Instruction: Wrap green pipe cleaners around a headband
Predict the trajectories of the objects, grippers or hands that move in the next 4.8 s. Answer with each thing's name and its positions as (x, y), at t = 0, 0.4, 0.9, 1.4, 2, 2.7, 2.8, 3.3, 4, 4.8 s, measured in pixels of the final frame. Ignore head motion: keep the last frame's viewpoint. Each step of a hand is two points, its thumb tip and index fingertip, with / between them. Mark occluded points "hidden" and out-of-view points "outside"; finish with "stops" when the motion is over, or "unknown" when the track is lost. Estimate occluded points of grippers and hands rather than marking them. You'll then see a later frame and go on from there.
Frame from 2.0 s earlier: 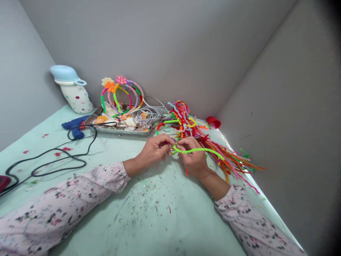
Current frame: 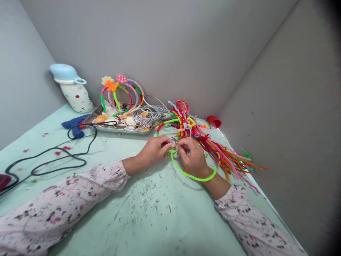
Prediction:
lime green pipe cleaner: (190, 176) (191, 174) (188, 177) (187, 175) (186, 174) (185, 171) (184, 173) (185, 173) (187, 175) (175, 150)

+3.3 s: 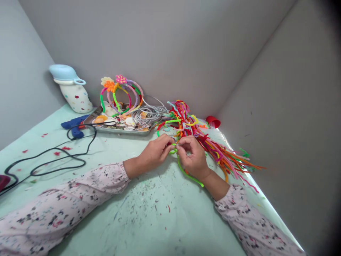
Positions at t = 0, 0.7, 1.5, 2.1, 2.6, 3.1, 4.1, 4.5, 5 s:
lime green pipe cleaner: (185, 174) (186, 175) (174, 151) (174, 150) (181, 160) (183, 159) (176, 151) (175, 150) (177, 148)
partly wrapped headband: (159, 128) (160, 127) (159, 129) (158, 127) (156, 126) (167, 131) (167, 133) (166, 132) (165, 130)
left hand: (173, 146)/(174, 147) (173, 146)/(174, 147) (174, 146)/(173, 148) (174, 147)/(173, 144) (174, 146)/(171, 144) (177, 144)/(173, 145) (174, 145)/(170, 143) (175, 144)/(170, 142) (176, 145)/(172, 140)
right hand: (179, 148)/(179, 145) (177, 148)/(176, 147) (179, 147)/(176, 146) (180, 147)/(178, 142) (182, 142)/(181, 153) (180, 140)/(180, 149) (178, 142)/(182, 152) (179, 143)/(183, 149) (182, 140)/(185, 148)

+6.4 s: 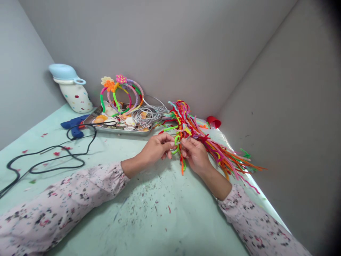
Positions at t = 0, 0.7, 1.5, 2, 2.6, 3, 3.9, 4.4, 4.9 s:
lime green pipe cleaner: (177, 146) (178, 145) (178, 144) (177, 143) (175, 141) (177, 139) (178, 136) (179, 134) (183, 130)
left hand: (177, 144)/(175, 144) (177, 145)/(176, 142) (177, 144)/(177, 141) (177, 145)/(175, 143) (176, 142)/(173, 148) (179, 145)/(174, 151) stops
right hand: (182, 140)/(184, 147) (183, 138)/(185, 147) (183, 138)/(185, 146) (183, 138)/(184, 147) (180, 141)/(181, 149) (188, 139)/(180, 134) (188, 136)/(184, 142) stops

